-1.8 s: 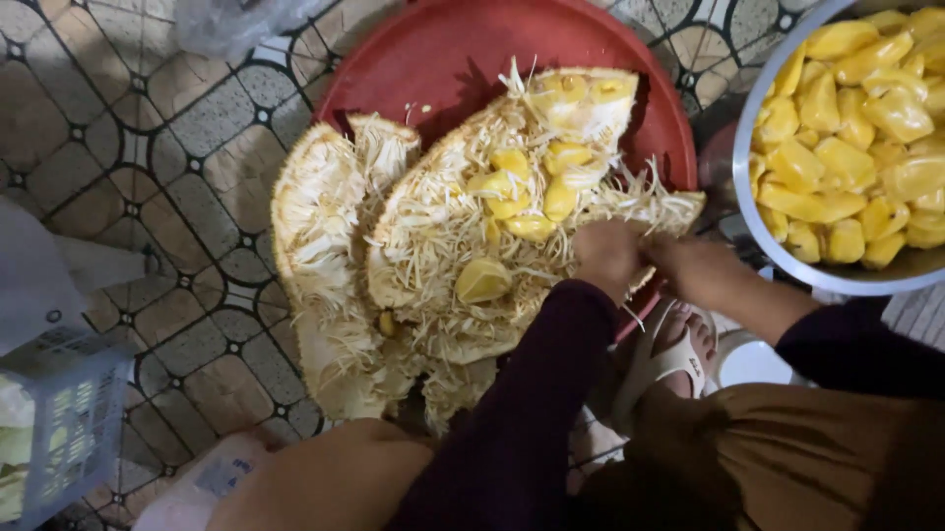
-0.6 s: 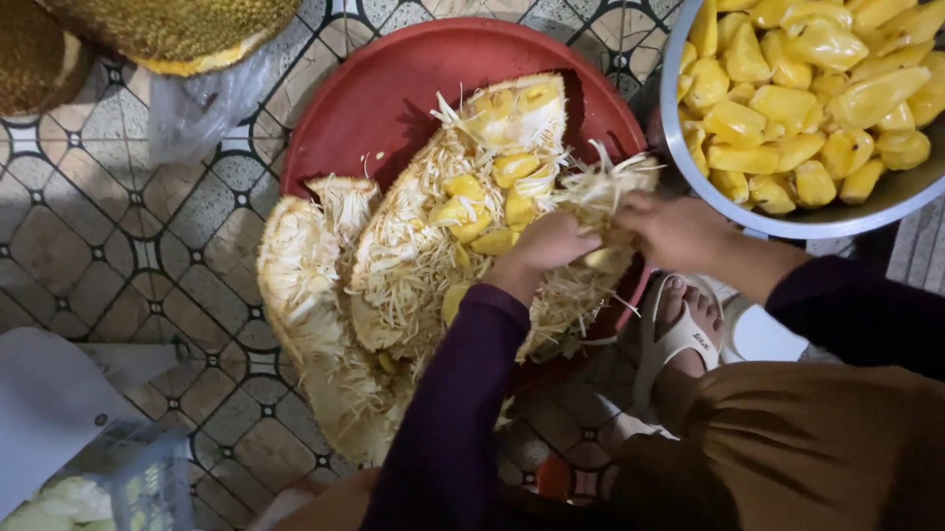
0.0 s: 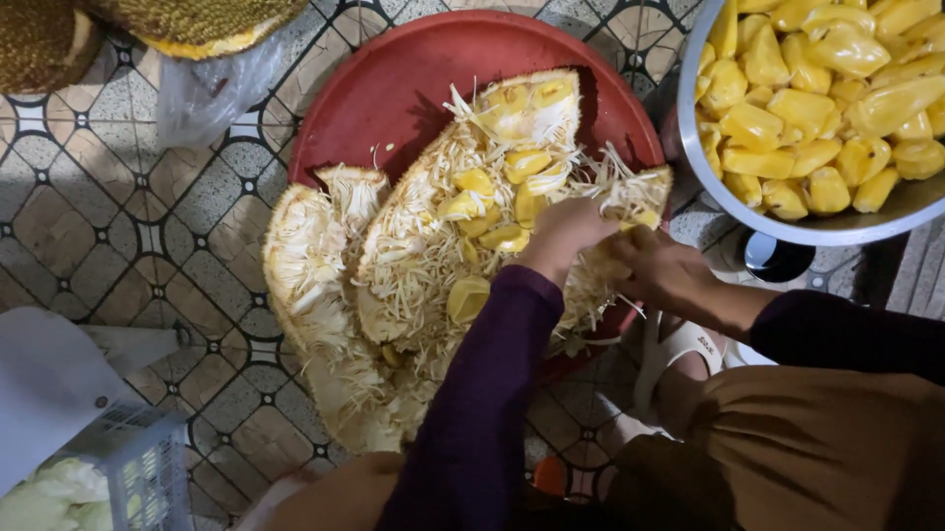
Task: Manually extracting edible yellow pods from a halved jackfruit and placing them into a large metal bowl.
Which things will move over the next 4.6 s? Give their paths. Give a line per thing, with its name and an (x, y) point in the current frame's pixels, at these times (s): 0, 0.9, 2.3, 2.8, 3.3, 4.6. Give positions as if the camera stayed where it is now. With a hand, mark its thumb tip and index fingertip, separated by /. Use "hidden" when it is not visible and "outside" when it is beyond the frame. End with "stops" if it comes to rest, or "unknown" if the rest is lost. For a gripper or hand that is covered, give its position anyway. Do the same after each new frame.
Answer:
large opened jackfruit section: (493, 236) (501, 228) (496, 241) (503, 231) (498, 235) (515, 241)
left hand: (625, 220)/(597, 230) (604, 219)/(604, 225) (602, 232)/(594, 226) (555, 257)/(548, 247) (616, 251)/(626, 227) (483, 177)/(471, 170)
right hand: (608, 285)/(610, 252) (632, 277)/(626, 254) (632, 218)/(629, 198) (653, 207)/(653, 187) (638, 247)/(665, 226) (584, 211)/(582, 199)

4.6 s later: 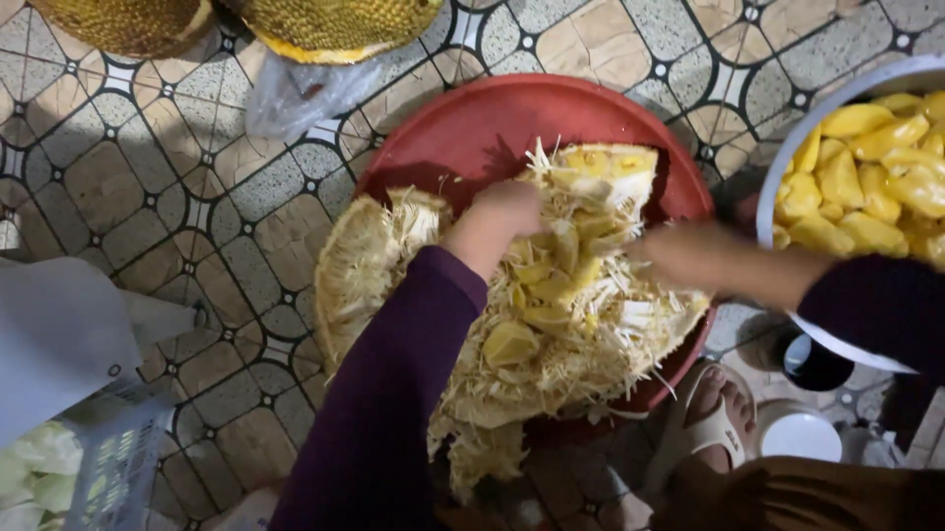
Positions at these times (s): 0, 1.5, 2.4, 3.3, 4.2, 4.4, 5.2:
left hand: (542, 228)/(528, 219) (574, 180)/(575, 158) (575, 176)/(565, 155) (575, 185)/(568, 154) (568, 178)/(571, 150) (567, 178)/(566, 150) (568, 160)/(564, 152)
right hand: (636, 281)/(633, 270) (603, 195)/(617, 155) (622, 179)/(620, 148) (622, 150)/(629, 149) (610, 223)/(608, 218) (601, 194)/(591, 183) (607, 189)/(592, 185)

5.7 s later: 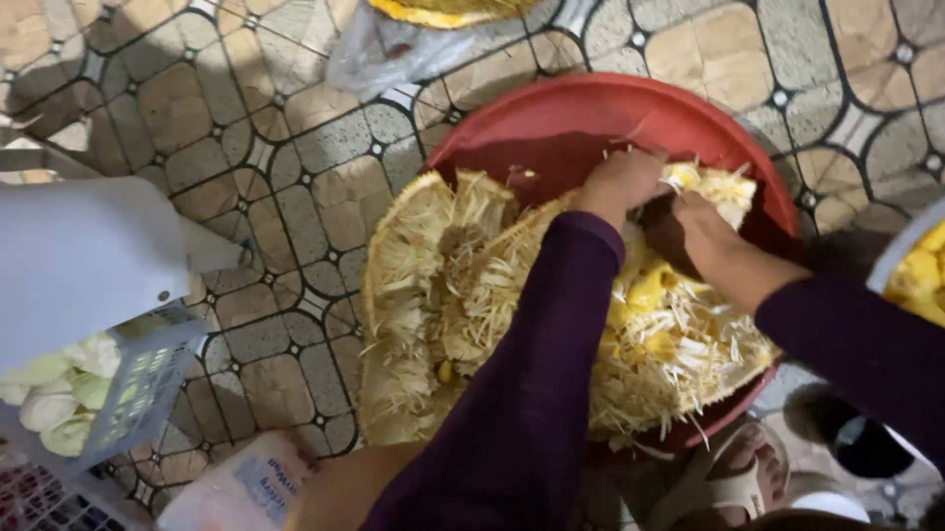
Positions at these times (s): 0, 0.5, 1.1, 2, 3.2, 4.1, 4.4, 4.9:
large opened jackfruit section: (620, 302) (645, 317) (602, 310) (611, 326) (614, 323) (614, 322) (611, 324) (618, 317)
left hand: (667, 181)/(659, 169) (568, 187)/(545, 150) (625, 216)/(630, 185) (641, 198)/(636, 182) (654, 220)/(654, 188) (666, 221)/(653, 187) (667, 221)/(652, 190) (665, 185)/(655, 172)
right hand: (648, 233)/(656, 230) (630, 215)/(624, 211) (658, 283)/(648, 243) (676, 214)/(655, 188) (673, 213)/(667, 188) (672, 198)/(666, 181) (667, 206)/(670, 188) (686, 193)/(677, 165)

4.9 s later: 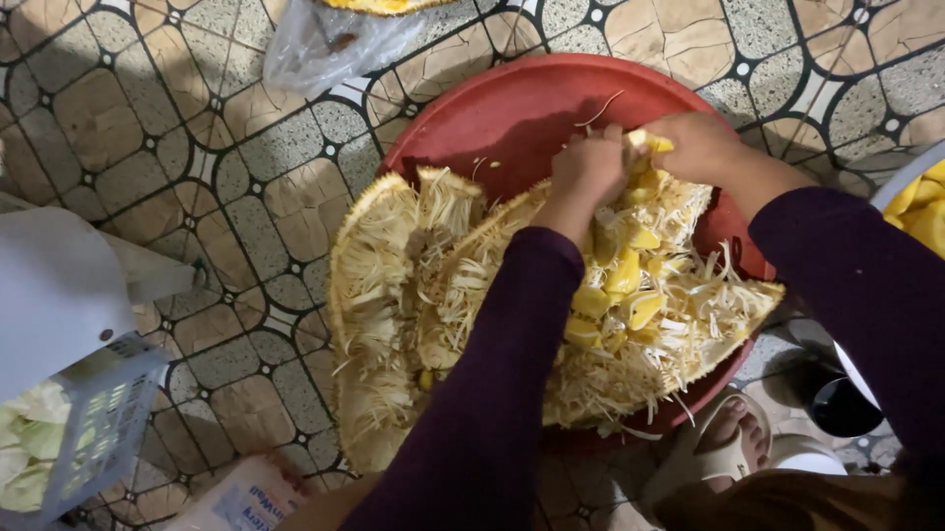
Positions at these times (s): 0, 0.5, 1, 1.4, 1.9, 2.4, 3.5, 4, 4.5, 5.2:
large opened jackfruit section: (594, 292) (590, 298) (582, 290) (582, 290) (593, 296) (594, 293) (583, 283) (586, 292) (588, 378) (588, 378)
small yellow jackfruit pod: hidden hidden hidden hidden hidden hidden hidden (599, 191) (641, 361) outside
large yellow jackfruit pod with white fibers: (650, 145) (662, 136) (676, 125) (724, 166) (691, 323) stops
left hand: (628, 154)/(618, 141) (617, 137)/(611, 140) (596, 175)/(619, 138) (596, 160)/(619, 145) (638, 131)/(637, 71) (640, 182)/(636, 192) (626, 157)/(620, 166) (638, 168)/(621, 167) (754, 342)/(679, 357) outside
right hand: (650, 160)/(640, 132) (654, 184)/(622, 118) (665, 153)/(690, 103) (720, 181)/(725, 144) (660, 192)/(658, 181) (662, 175)/(662, 167) (664, 244)/(661, 238) (644, 209)/(648, 204) (650, 357)/(661, 271) outside

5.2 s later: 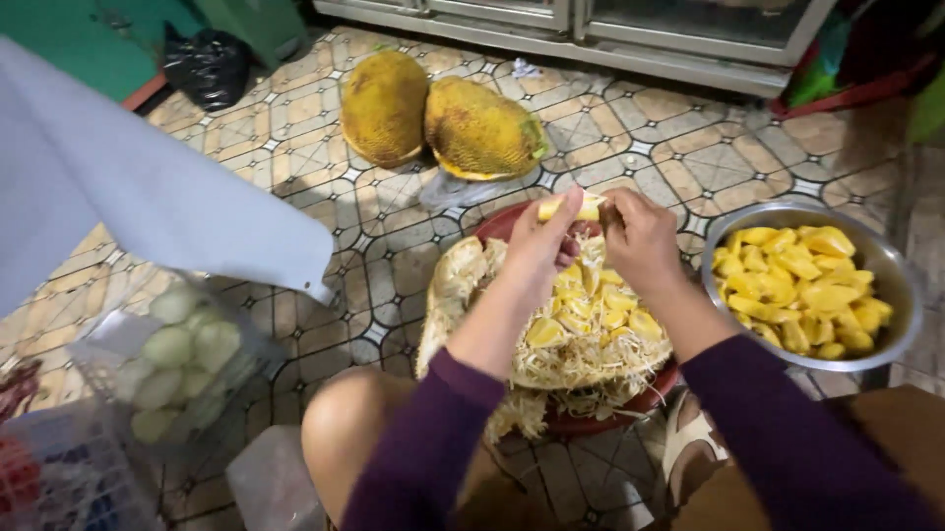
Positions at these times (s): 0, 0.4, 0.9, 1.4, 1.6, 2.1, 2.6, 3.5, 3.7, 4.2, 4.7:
small yellow jackfruit pod: (570, 208) (506, 263) (532, 289) (513, 257) (505, 255) (513, 282) (501, 284) (518, 294) (505, 289) (581, 269) hidden
left hand: (579, 187)/(572, 207) (508, 245)/(513, 254) (530, 260)/(539, 263) (499, 244)/(490, 230) (492, 241)/(477, 232) (483, 234)/(506, 232) (489, 259)/(492, 238) (506, 250)/(525, 273) (486, 256)/(508, 266) (562, 248)/(552, 262) (518, 237)/(525, 239)
right hand: (608, 212)/(593, 209) (547, 243)/(545, 249) (597, 218)/(580, 225) (553, 247)/(544, 233) (525, 258)/(522, 253) (564, 239)/(551, 245) (537, 256)/(530, 253) (593, 235)/(587, 236) (559, 280)/(552, 264) (577, 278)/(585, 250) (633, 303)/(638, 307)

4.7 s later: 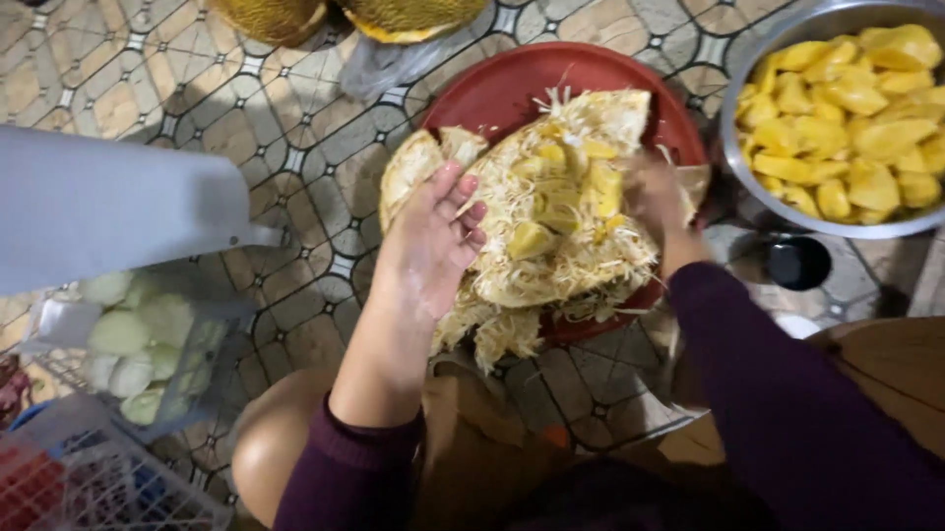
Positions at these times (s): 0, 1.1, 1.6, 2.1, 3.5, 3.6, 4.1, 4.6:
large yellow jackfruit pod with white fibers: (638, 192) (458, 150) (442, 159) (482, 194) (415, 138) (418, 139) (426, 136) (426, 151)
left hand: (443, 171)/(457, 165) (443, 152)/(437, 147) (455, 158)/(408, 154) (487, 186)/(467, 158) (409, 132)/(417, 120) (403, 136)/(413, 125) (427, 129)/(421, 117) (432, 136)/(436, 138)
right hand: (627, 179)/(634, 181) (473, 156)/(466, 123) (498, 168)/(481, 135) (560, 128)/(556, 119) (462, 154)/(464, 153) (459, 158)/(468, 156) (473, 161)/(485, 174) (545, 106)/(546, 124)

